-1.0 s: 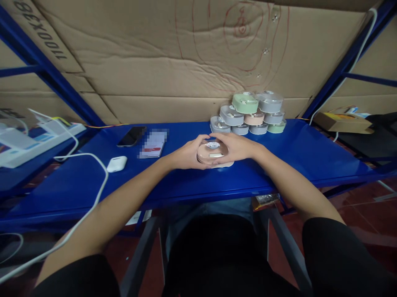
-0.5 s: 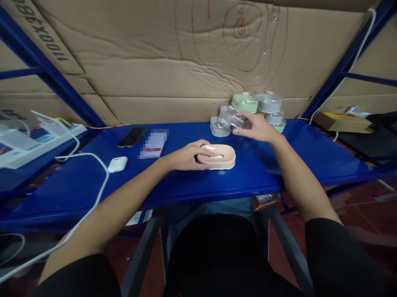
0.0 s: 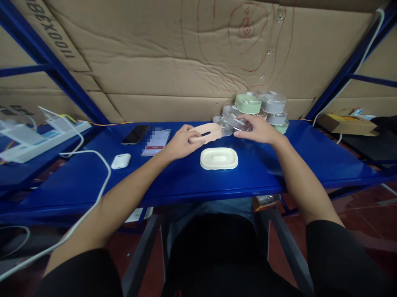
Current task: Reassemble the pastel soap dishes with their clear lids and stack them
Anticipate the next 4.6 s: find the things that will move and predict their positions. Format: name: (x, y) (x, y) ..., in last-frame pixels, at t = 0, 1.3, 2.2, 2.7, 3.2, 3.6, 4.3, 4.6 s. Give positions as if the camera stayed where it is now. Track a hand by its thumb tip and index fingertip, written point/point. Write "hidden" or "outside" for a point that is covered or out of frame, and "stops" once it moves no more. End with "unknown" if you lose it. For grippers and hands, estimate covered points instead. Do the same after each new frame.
pink slotted soap dish insert: (206, 133) (198, 137) (220, 153) stops
clear lid of pink dish: (236, 120) (236, 141) (232, 131) (230, 128) (229, 128) (229, 129) (227, 135) (220, 145)
left hand: (204, 141)/(202, 138) (200, 150)/(197, 141) (216, 166)/(216, 158) (214, 168)/(219, 144) (212, 168)/(221, 141) (211, 167)/(220, 143) (216, 170)/(214, 132) (215, 169)/(211, 132)
right hand: (232, 135)/(234, 120) (234, 152)/(235, 141) (230, 139)/(237, 133) (226, 141)/(229, 128) (226, 141)/(227, 126) (226, 141)/(227, 126) (226, 151)/(221, 133) (219, 160)/(214, 139)

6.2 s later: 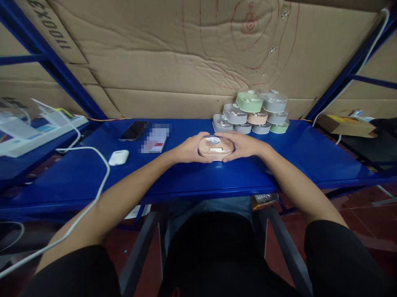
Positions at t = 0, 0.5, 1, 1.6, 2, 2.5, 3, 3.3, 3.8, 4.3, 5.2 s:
pink slotted soap dish insert: (216, 148) (224, 123) (266, 87) (266, 88) (266, 88) (256, 88) (235, 88) (226, 87) (221, 87) stops
clear lid of pink dish: (216, 144) (225, 115) (268, 81) (267, 80) (267, 80) (258, 80) (236, 80) (227, 80) (222, 80) (219, 78) (219, 78)
gray slotted soap dish insert: (275, 104) (275, 104) (275, 104) (275, 104) (275, 104) (266, 105) (247, 105) (239, 105) (235, 105) (231, 105) (232, 104)
clear lid of gray dish: (275, 96) (275, 96) (275, 96) (275, 96) (275, 96) (268, 99) (249, 98) (240, 98) (236, 98) (233, 98) (233, 98)
green lidded soap dish: (249, 101) (249, 101) (249, 101) (249, 101) (249, 101) (241, 101) (221, 101) (212, 101) (208, 101) (205, 101) (204, 101)
gray lidded soap dish: (235, 114) (235, 114) (235, 114) (235, 114) (235, 114) (227, 114) (208, 114) (200, 115) (196, 114) (193, 113) (193, 113)
pink lidded soap dish: (257, 117) (257, 117) (257, 117) (257, 117) (257, 117) (249, 117) (230, 117) (223, 117) (219, 117) stops
gray lidded soap dish: (277, 118) (277, 118) (277, 118) (277, 118) (277, 118) (269, 118) (251, 118) (244, 117) (241, 118) (237, 118) (237, 117)
gray lidded soap dish: (223, 124) (223, 124) (223, 124) (223, 124) (223, 124) (214, 125) (196, 124) (188, 124) (184, 124) (181, 124) (181, 124)
gray lidded soap dish: (243, 128) (243, 128) (243, 128) (243, 128) (243, 128) (235, 129) (217, 129) (210, 128) (206, 129) stops
gray lidded soap dish: (261, 129) (261, 129) (261, 129) (261, 129) (261, 129) (253, 128) (236, 129) (229, 129) (226, 129) stops
green lidded soap dish: (280, 128) (280, 128) (280, 128) (280, 128) (280, 128) (271, 128) (255, 129) (249, 129) (245, 129) stops
left hand: (211, 162)/(212, 136) (209, 145)/(203, 116) (210, 146)/(208, 126) (210, 148)/(209, 130) (208, 149)/(208, 140) (207, 148)/(208, 140) (203, 144)/(201, 136) (202, 144)/(199, 136) (201, 145)/(197, 139) stops
right hand: (223, 163)/(212, 135) (227, 136)/(228, 107) (260, 90)/(279, 79) (315, 97)/(300, 102) (297, 108)/(282, 116) (288, 106)/(277, 116) (268, 107)/(261, 115) (260, 109)/(253, 117) (255, 111)/(251, 119) (252, 113)/(249, 120) (253, 114)/(248, 120)

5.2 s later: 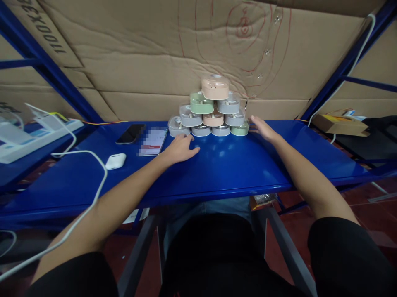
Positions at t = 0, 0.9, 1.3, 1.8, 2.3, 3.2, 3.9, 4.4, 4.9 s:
pink slotted soap dish insert: (215, 89) (215, 89) (213, 89) (214, 90) (211, 87) (217, 137) (212, 147) (211, 150) (211, 154)
clear lid of pink dish: (215, 81) (215, 81) (214, 80) (214, 81) (212, 80) (216, 128) (212, 141) (212, 145) (218, 139)
left hand: (199, 148)/(194, 141) (199, 148)/(194, 142) (199, 149)/(194, 142) (200, 149)/(194, 143) (201, 150)/(196, 143) (200, 145)/(203, 132) (206, 157)/(207, 135) (210, 163)/(210, 137) (206, 169)/(207, 132)
right hand: (249, 115)/(245, 121) (249, 116)/(245, 121) (247, 117)/(244, 122) (240, 110)/(244, 104) (193, 86)/(203, 79) (220, 142)/(217, 124) (215, 153)/(212, 137) (215, 160)/(208, 141) (223, 152)/(215, 141)

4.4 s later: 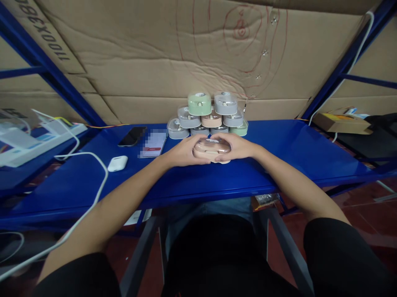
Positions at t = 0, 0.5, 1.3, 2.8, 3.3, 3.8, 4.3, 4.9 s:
pink slotted soap dish insert: (212, 151) (212, 155) (213, 155) (202, 141) stops
clear lid of pink dish: (212, 146) (218, 140) (236, 141) (235, 146) (232, 145) (235, 145) (237, 146) (233, 141)
cream base of pink dish: hidden hidden hidden (209, 161) (209, 161) (215, 163) (218, 166) (218, 166)
left hand: (210, 164)/(209, 139) (206, 170)/(207, 133) (210, 168)/(214, 157) (204, 150)/(200, 146) (201, 149)/(198, 144) (202, 151)/(198, 144) (204, 154)/(201, 142) (203, 152)/(200, 140)
right hand: (215, 161)/(208, 142) (222, 152)/(215, 142) (241, 158)/(232, 139) (245, 156)/(229, 139) (228, 159)/(220, 146) (226, 170)/(228, 166) (233, 150)/(229, 138) (233, 152)/(228, 137)

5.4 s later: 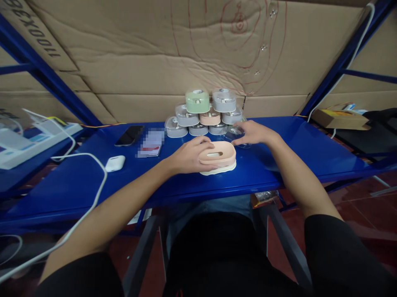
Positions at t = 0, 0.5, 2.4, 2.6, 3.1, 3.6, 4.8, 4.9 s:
pink slotted soap dish insert: (218, 154) (219, 156) (215, 151) (239, 149) (266, 128) (255, 122) stops
clear lid of pink dish: (234, 133) (231, 125) (215, 146) (238, 143) (266, 123) (255, 118) hidden hidden
gray slotted soap dish insert: (224, 103) (224, 103) (224, 103) (224, 103) (224, 103) (224, 103) (231, 107) (227, 125)
clear lid of gray dish: (224, 95) (224, 95) (224, 95) (224, 95) (224, 95) (224, 95) (233, 99) (227, 115)
left hand: (216, 167)/(216, 150) (215, 173)/(216, 139) (214, 166)/(211, 131) (211, 161)/(210, 133) (211, 159)/(210, 136) (211, 160)/(210, 137) (211, 149)/(207, 129) (209, 143)/(203, 124)
right hand: (231, 145)/(230, 132) (224, 140)/(225, 120) (219, 165)/(205, 139) (242, 162)/(231, 139) (256, 130)/(269, 126) (252, 131)/(260, 117) (234, 113)/(236, 93) (232, 126)/(227, 111)

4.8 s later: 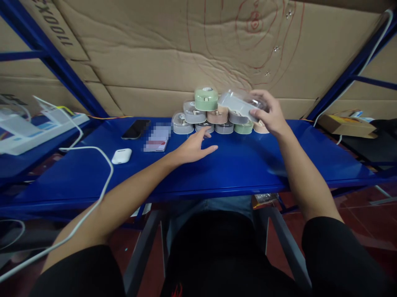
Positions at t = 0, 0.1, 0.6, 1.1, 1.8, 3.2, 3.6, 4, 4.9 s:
gray slotted soap dish insert: (239, 106) (234, 124) (219, 150) (219, 144) (243, 137) (241, 139) (241, 140) (241, 139) (220, 149)
clear lid of gray dish: (243, 99) (236, 115) (220, 143) (218, 138) (203, 133) (204, 137) (202, 138) (200, 140) (198, 135)
left hand: (217, 147)/(213, 127) (215, 141)/(210, 122) (219, 159)/(215, 130) (219, 156)/(216, 127) (209, 144)/(203, 124) (209, 146)/(199, 133) (203, 148)/(196, 134) (199, 152)/(194, 134) (202, 146)/(193, 126)
right hand: (242, 113)/(245, 93) (240, 126)/(235, 110) (228, 159)/(215, 137) (225, 160)/(215, 124) (247, 141)/(241, 130) (248, 153)/(240, 132) (247, 152)/(240, 132) (247, 152)/(239, 131) (226, 164)/(213, 136)

